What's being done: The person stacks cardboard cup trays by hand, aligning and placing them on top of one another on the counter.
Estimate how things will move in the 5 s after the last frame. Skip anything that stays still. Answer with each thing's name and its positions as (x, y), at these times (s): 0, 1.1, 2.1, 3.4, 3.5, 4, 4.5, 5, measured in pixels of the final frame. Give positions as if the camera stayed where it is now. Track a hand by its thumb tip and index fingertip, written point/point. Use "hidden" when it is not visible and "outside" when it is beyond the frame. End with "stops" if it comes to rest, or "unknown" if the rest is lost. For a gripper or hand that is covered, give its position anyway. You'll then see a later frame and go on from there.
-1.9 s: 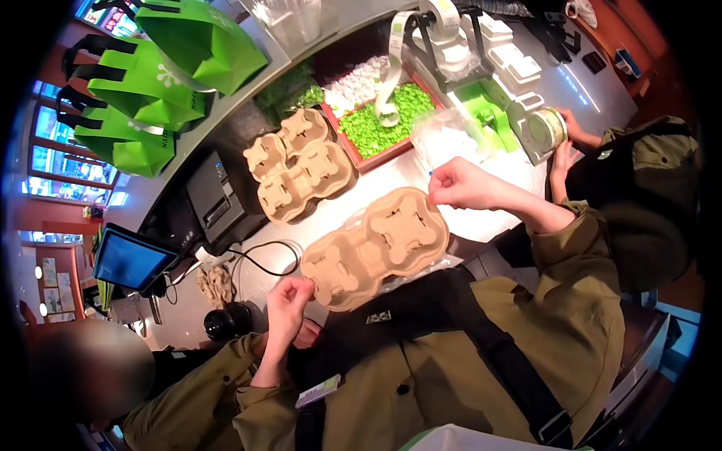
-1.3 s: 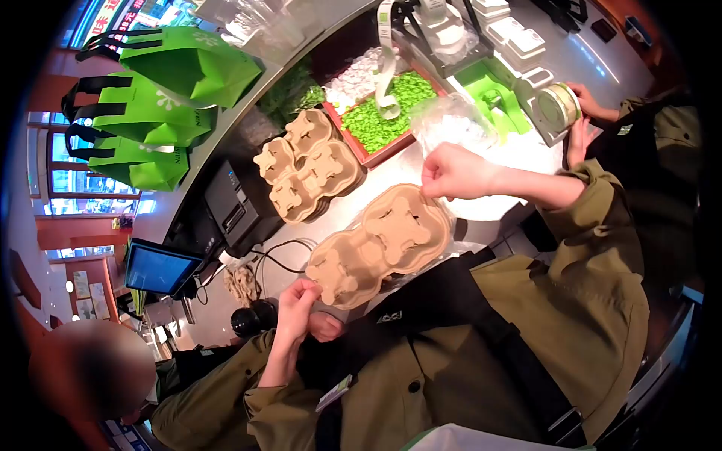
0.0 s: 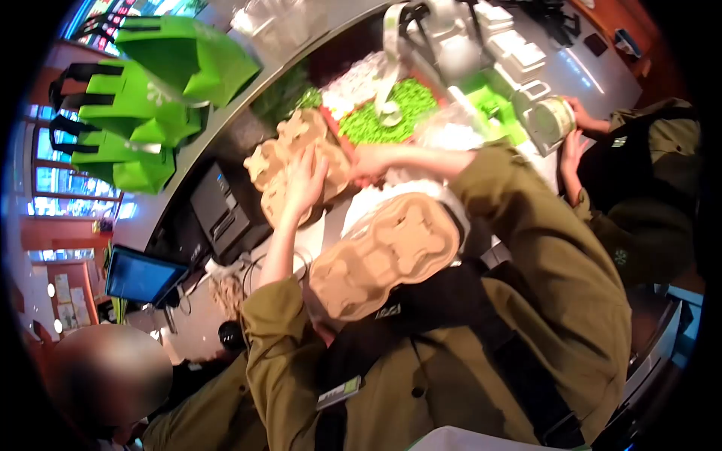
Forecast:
brown cardboard two-cup tray: (315, 152) (291, 183) hidden hidden hidden hidden hidden hidden
brown cardboard two-cup tray: (384, 255) (381, 251) (276, 149) (283, 146) stops
left hand: (324, 162)/(311, 145) (321, 303)/(325, 308) (220, 198)/(214, 187) (316, 296)/(315, 302) (311, 297)/(311, 301) (313, 297)/(318, 300) (315, 301)/(319, 305) (304, 302)/(312, 309)
right hand: (349, 178)/(361, 185) (440, 211)/(448, 213) (334, 109)/(333, 98) (455, 211)/(458, 206) (573, 153)/(575, 155) (457, 211)/(462, 212) (436, 207)/(444, 209) (440, 213)/(449, 214)

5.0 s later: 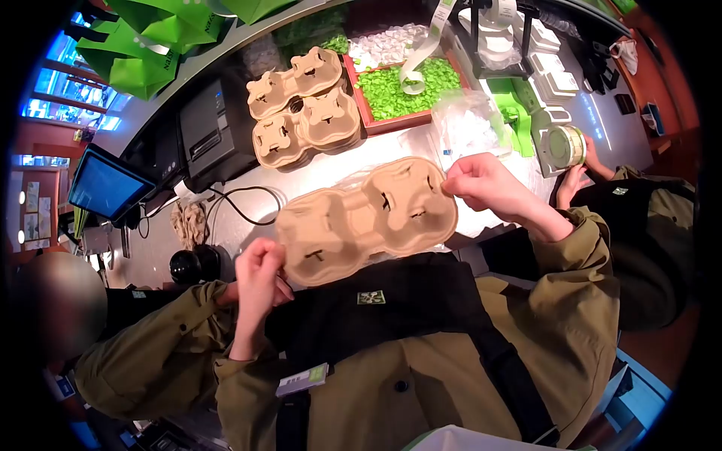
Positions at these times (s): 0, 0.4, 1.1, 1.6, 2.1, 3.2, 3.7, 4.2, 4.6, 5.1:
brown cardboard two-cup tray: (365, 220) (303, 118) (254, 116) (254, 116) (254, 116) hidden hidden hidden hidden hidden
brown cardboard two-cup tray: hidden (369, 216) (369, 216) (368, 217) (333, 172) (307, 122) (307, 122) (307, 122) hidden hidden
brown cardboard two-cup tray: hidden hidden hidden hidden (356, 233) (381, 217) (375, 218) (360, 205) (316, 78) (315, 91)
left hand: (275, 243)/(281, 253) (257, 186)/(241, 170) (282, 165)/(281, 158) (296, 246)/(294, 252) (240, 209)/(244, 215) (294, 243)/(293, 245) (286, 237)/(285, 240) (258, 209)/(256, 214) (248, 110)/(251, 102) (305, 120)/(298, 108)
right hand: (447, 187)/(454, 191) (405, 69)/(394, 82) (451, 175)/(450, 174) (444, 181)/(449, 186) (442, 122)/(444, 134) (450, 192)/(454, 193) (445, 191)/(449, 197) (453, 190)/(466, 210) (364, 101)/(360, 115) (334, 139)/(338, 157)

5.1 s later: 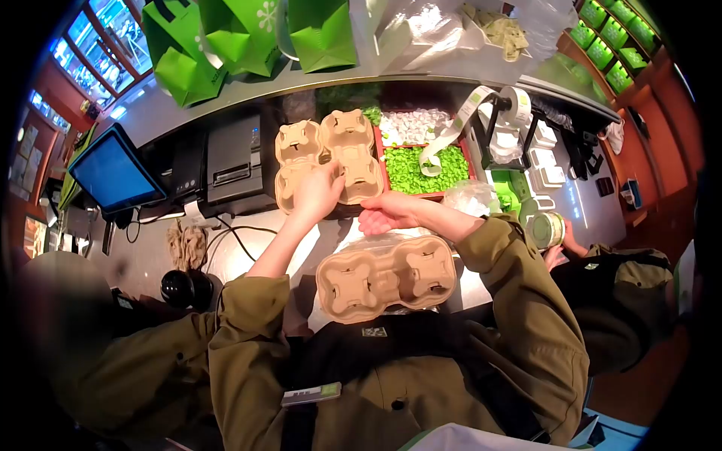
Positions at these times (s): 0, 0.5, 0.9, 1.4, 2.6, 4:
brown cardboard two-cup tray: (386, 277) (386, 280) (389, 279) (362, 161) (339, 135) (339, 135)
left hand: (342, 182)/(336, 168) (316, 288)/(314, 293) (319, 290)/(316, 297) (287, 169)/(284, 153) (398, 185)/(409, 167) (326, 302)/(325, 309)
right hand: (362, 204)/(362, 221) (452, 261)/(456, 264) (456, 263)/(463, 271) (436, 160)/(435, 159) (442, 241)/(437, 248) (466, 273)/(471, 281)

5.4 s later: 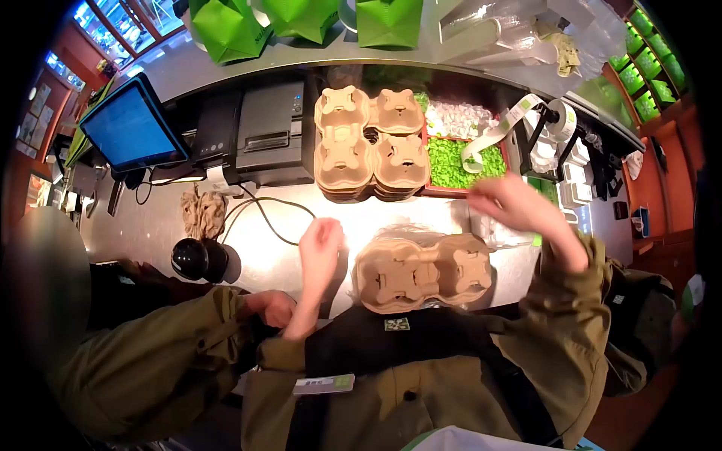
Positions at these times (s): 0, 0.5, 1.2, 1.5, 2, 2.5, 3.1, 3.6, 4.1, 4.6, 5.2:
brown cardboard two-cup tray: (423, 272) (430, 271) (374, 151) (369, 160) (369, 160) hidden hidden hidden hidden hidden hidden
brown cardboard two-cup tray: hidden hidden (423, 271) (423, 271) (425, 270) (415, 183) (401, 136) stops
brown cardboard two-cup tray: hidden hidden hidden hidden hidden (421, 273) (421, 273) (421, 273) (422, 273) (426, 273) (422, 224)
left hand: (337, 226)/(338, 222) (361, 275)/(354, 283) (304, 152)/(301, 146) (313, 188)/(309, 182) (357, 278)/(350, 279) (345, 224)/(315, 191) (386, 181)/(382, 160) (330, 399)/(289, 393) (419, 417)/(433, 422) (361, 284)/(358, 289) (335, 234)/(333, 237)
right hand: (477, 204)/(477, 198) (491, 261)/(492, 265) (441, 144)/(441, 151) (453, 157)/(452, 160) (488, 264)/(490, 268) (494, 147)/(488, 147) (390, 93)/(401, 95) (462, 221)/(449, 190) (487, 258)/(488, 258) (487, 256)/(490, 261) (499, 218)/(500, 220)

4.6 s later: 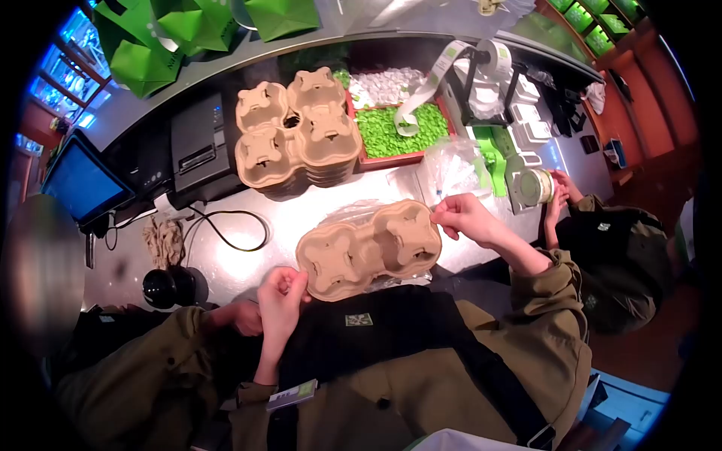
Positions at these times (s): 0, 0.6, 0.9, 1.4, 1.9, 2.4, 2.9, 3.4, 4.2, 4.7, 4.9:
brown cardboard two-cup tray: (369, 249) (334, 199) (278, 81) (267, 94) (267, 94) (267, 94) hidden hidden hidden hidden hidden
brown cardboard two-cup tray: hidden (364, 254) (364, 254) (364, 254) (364, 249) (287, 150) (255, 131) (261, 128) (261, 128) hidden hidden
brown cardboard two-cup tray: hidden hidden hidden hidden hidden (368, 250) (368, 250) (368, 250) (375, 244) (291, 137) (293, 143)
left hand: (304, 275)/(302, 280) (255, 230)/(255, 233) (218, 115)/(216, 110) (237, 204)/(239, 206) (300, 275)/(298, 281) (251, 224)/(234, 212) (265, 189)/(262, 180) (309, 288)/(309, 288) (299, 272)/(300, 279) (229, 164)/(229, 160) (230, 170)/(229, 165)
right hand: (433, 217)/(439, 222) (427, 173)/(430, 174) (352, 64)/(353, 64) (386, 120)/(391, 126) (434, 226)/(440, 229) (354, 83)/(347, 81) (257, 69)/(255, 69) (422, 181)/(422, 179) (454, 222)/(455, 227) (354, 121)/(358, 124) (366, 126)/(372, 124)

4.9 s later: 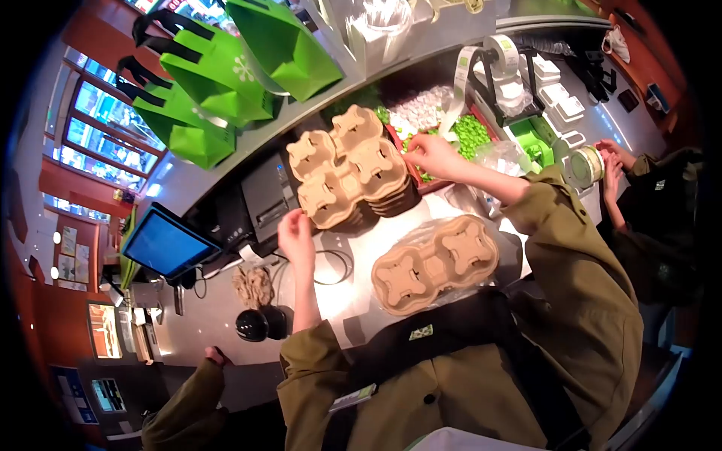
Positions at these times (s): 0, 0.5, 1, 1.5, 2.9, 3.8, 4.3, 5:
brown cardboard two-cup tray: (434, 264) (431, 266) (397, 217) (361, 146) (369, 146) hidden hidden hidden
brown cardboard two-cup tray: hidden hidden (422, 273) (422, 273) (435, 262) (331, 133) (335, 136) hidden
brown cardboard two-cup tray: hidden hidden hidden hidden hidden (434, 264) (435, 267) (316, 169)
left hand: (302, 218)/(300, 214) (370, 290)/(367, 293) (348, 278)/(314, 251) (360, 200)/(346, 190) (372, 288)/(372, 293) (286, 161)/(282, 158) (381, 292)/(380, 298) (312, 240)/(289, 231)
right hand: (408, 156)/(413, 153) (487, 239)/(495, 244) (459, 169)/(449, 155) (337, 92)/(352, 101) (495, 241)/(500, 249) (383, 117)/(387, 116) (491, 238)/(494, 244) (344, 111)/(335, 95)

